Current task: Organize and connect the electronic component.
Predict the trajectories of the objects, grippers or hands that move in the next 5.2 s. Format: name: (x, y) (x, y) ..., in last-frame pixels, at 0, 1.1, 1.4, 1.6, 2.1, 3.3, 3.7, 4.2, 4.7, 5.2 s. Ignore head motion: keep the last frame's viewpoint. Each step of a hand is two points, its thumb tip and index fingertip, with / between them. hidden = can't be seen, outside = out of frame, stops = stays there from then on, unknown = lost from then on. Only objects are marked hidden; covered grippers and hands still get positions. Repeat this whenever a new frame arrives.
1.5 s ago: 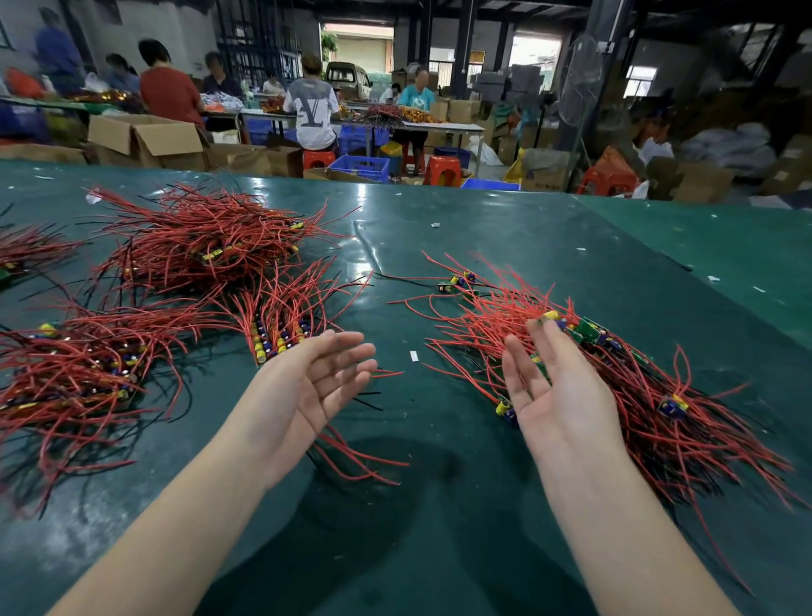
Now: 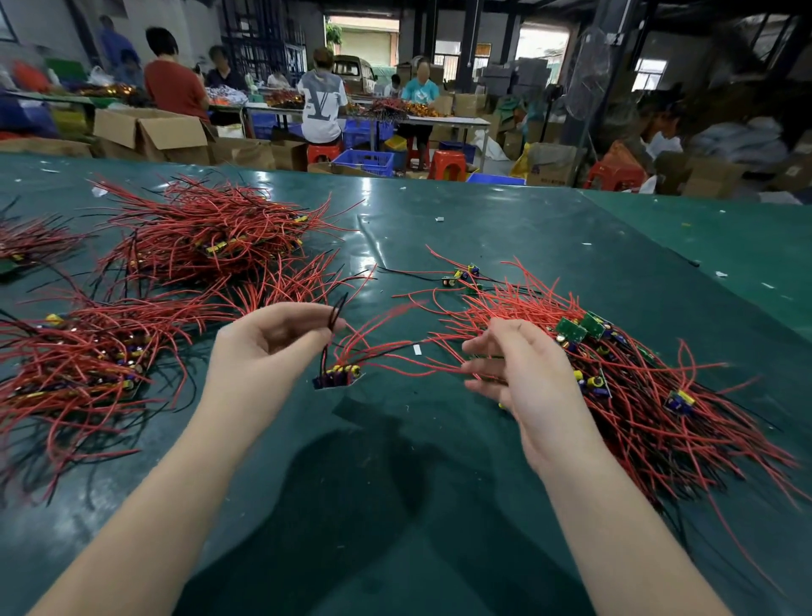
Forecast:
small circuit board with red and black wires: (325, 380) (422, 360) (410, 371) (409, 359) (409, 366) (411, 372) (410, 374) (408, 364) (439, 340) (477, 326)
strip of joined circuit boards with red and black wires: (344, 375) (395, 356) (389, 372) (384, 364) (380, 370) (387, 376) (385, 379) (378, 371) (298, 325) (294, 346)
left hand: (327, 334)/(338, 313) (341, 330)/(349, 316) (385, 375)/(392, 364) (383, 372)/(388, 357) (392, 375)/(392, 352) (387, 383)/(395, 374) (383, 386)/(393, 375) (378, 385)/(384, 364) (300, 306)/(294, 306) (306, 341)/(286, 324)
right hand: (487, 325)/(478, 337) (419, 354)/(411, 337) (401, 362)/(406, 348) (405, 361)/(403, 344) (402, 371)/(406, 358) (409, 376)/(399, 367) (409, 377)/(397, 368) (421, 371)/(406, 365) (441, 340)/(439, 337) (480, 318)/(478, 322)

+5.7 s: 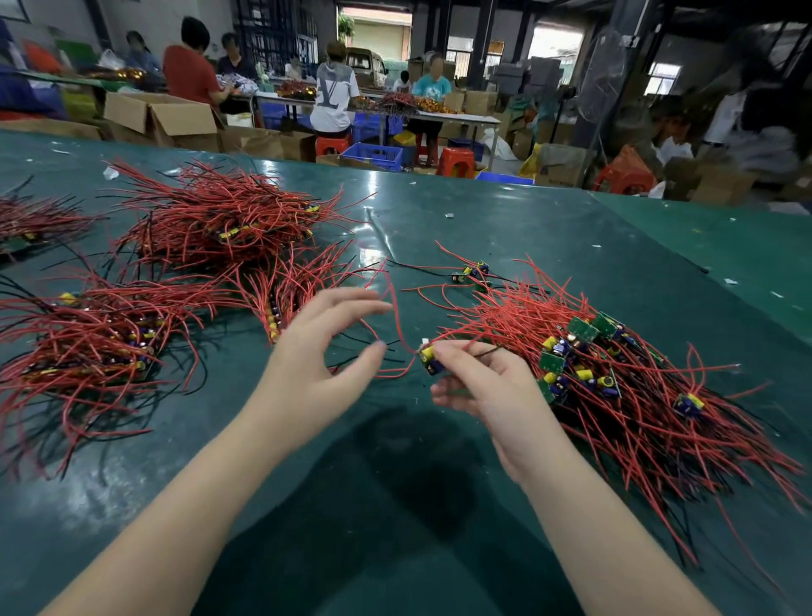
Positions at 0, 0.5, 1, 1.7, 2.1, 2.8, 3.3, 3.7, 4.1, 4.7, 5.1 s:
small circuit board with red and black wires: (431, 359) (417, 370) (416, 369) (411, 370) (420, 365) (405, 376) (402, 372) (406, 372) (398, 378) (390, 386) (400, 385)
left hand: (380, 347)/(390, 306) (407, 362)/(402, 349) (404, 354)/(404, 355) (390, 332)/(398, 337) (398, 347)/(399, 338) (388, 354)/(395, 333) (376, 328)/(398, 311) (373, 335)/(385, 310) (375, 338)/(372, 319) (361, 328)/(372, 316) (341, 299)/(362, 289)
right hand: (432, 348)/(428, 350) (415, 365)/(408, 365) (414, 362)/(408, 363) (416, 363)/(404, 364) (423, 357)/(413, 365) (400, 372)/(396, 367) (410, 369)/(392, 361) (412, 363)/(396, 365) (406, 371)/(388, 370) (385, 384)/(381, 380) (405, 377)/(393, 382)

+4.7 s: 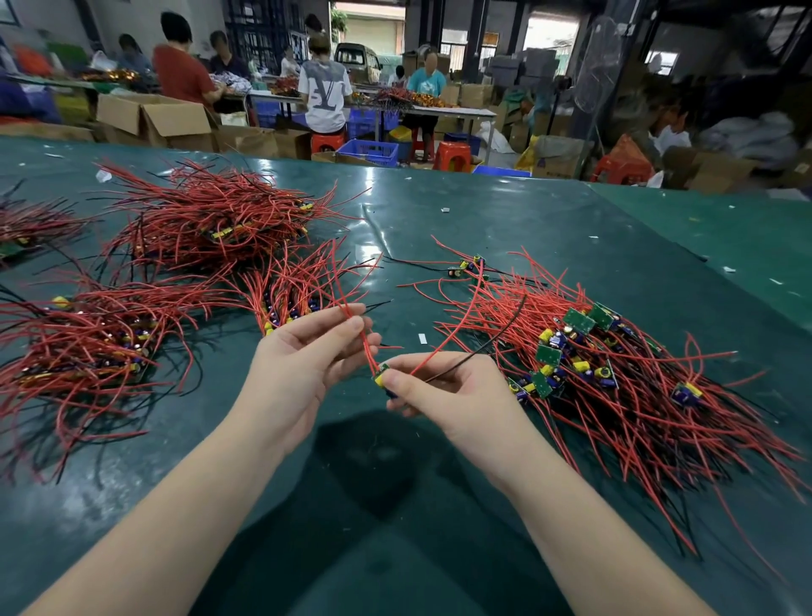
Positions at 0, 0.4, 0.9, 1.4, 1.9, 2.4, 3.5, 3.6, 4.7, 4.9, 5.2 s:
small circuit board with red and black wires: (384, 381) (394, 380) (399, 381) (422, 374) (428, 374) (428, 381) (433, 373) (432, 373) (425, 358) (423, 358) (415, 367)
left hand: (355, 324)/(365, 311) (333, 295)/(354, 284) (321, 289)/(338, 289) (314, 292)/(327, 280) (315, 292)/(331, 276) (316, 292)/(338, 285) (299, 284)/(318, 289) (301, 285)/(317, 293) (274, 258)/(307, 277) (306, 274)/(340, 300) (346, 313)/(370, 315)
right hand: (379, 379)/(375, 375) (399, 372)/(386, 377) (396, 379)/(389, 380) (416, 371)/(411, 373) (422, 368)/(419, 373) (420, 376)/(417, 377) (427, 370)/(423, 367) (426, 369)/(422, 366) (427, 353)/(417, 355) (426, 353)/(416, 353) (411, 363)/(409, 362)

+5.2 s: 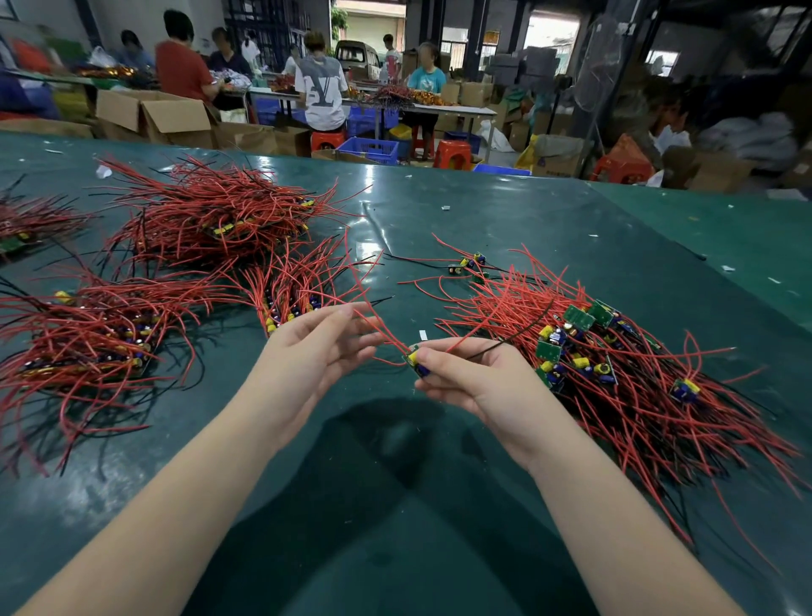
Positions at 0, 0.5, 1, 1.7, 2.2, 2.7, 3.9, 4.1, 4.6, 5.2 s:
small circuit board with red and black wires: (417, 362) (409, 372) (410, 368) (424, 355) (421, 357) (408, 363) (402, 373) (402, 374) (407, 373) (406, 367)
left hand: (349, 308)/(372, 310) (342, 315)/(353, 313) (353, 315)/(368, 323) (308, 309)/(320, 308) (313, 303)/(324, 293) (295, 294)/(305, 285) (324, 297)/(344, 295) (307, 284)/(326, 285) (290, 274)/(306, 282) (278, 272)/(324, 281)
right hand: (413, 358)/(411, 357) (406, 370)/(401, 365) (407, 371)/(407, 368) (426, 364)/(415, 353) (419, 365)/(414, 348) (406, 373)/(407, 359) (398, 379)/(394, 369) (400, 379)/(396, 371) (404, 377)/(398, 370) (402, 372)/(399, 366)

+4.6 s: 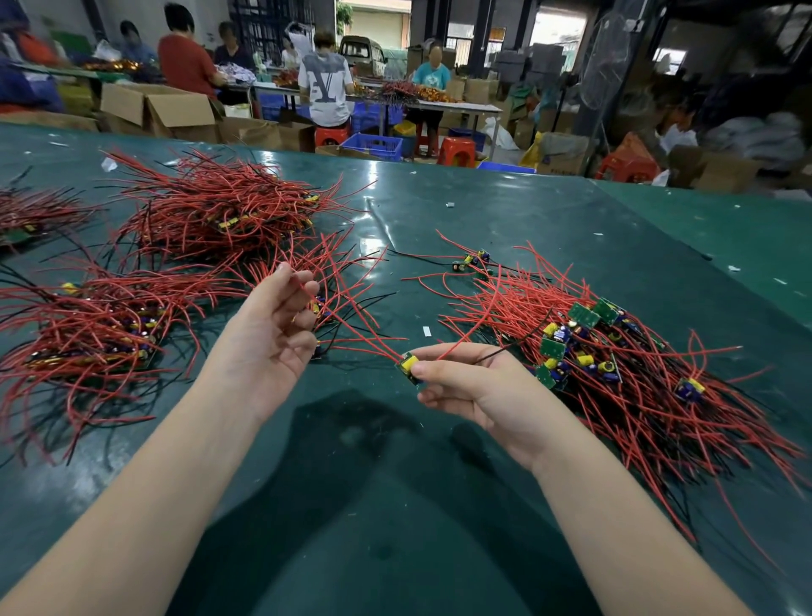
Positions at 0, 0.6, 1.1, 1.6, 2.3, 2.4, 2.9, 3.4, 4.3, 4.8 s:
small circuit board with red and black wires: (411, 368) (410, 362) (406, 364) (408, 368) (405, 367) (408, 368) (412, 364) (406, 367) (405, 330) (407, 333)
left hand: (296, 268)/(311, 277) (283, 266)/(329, 276) (400, 345)/(410, 343) (323, 303)/(337, 306) (298, 293)/(317, 289) (295, 285)/(316, 284) (299, 284)/(336, 287) (399, 355)/(402, 352) (390, 330)/(398, 320) (396, 336)/(401, 320)
right hand: (408, 371)/(403, 365) (406, 367)/(403, 361) (406, 368)/(396, 349) (404, 374)/(398, 360) (405, 372)/(398, 359) (407, 372)/(400, 360) (408, 367)/(403, 354) (412, 364)/(408, 343) (419, 340)/(420, 334) (422, 341)/(416, 326)

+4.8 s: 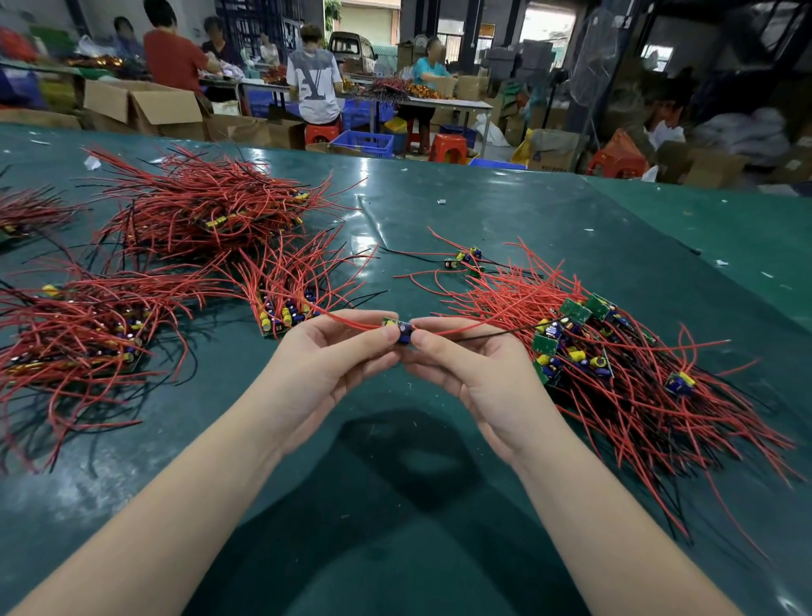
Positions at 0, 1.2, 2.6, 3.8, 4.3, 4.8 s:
right hand: (414, 340)/(409, 324) (420, 346)/(403, 346) (426, 329)/(423, 329) (404, 355)/(399, 368) (413, 342)/(401, 353) (414, 345)/(409, 352)

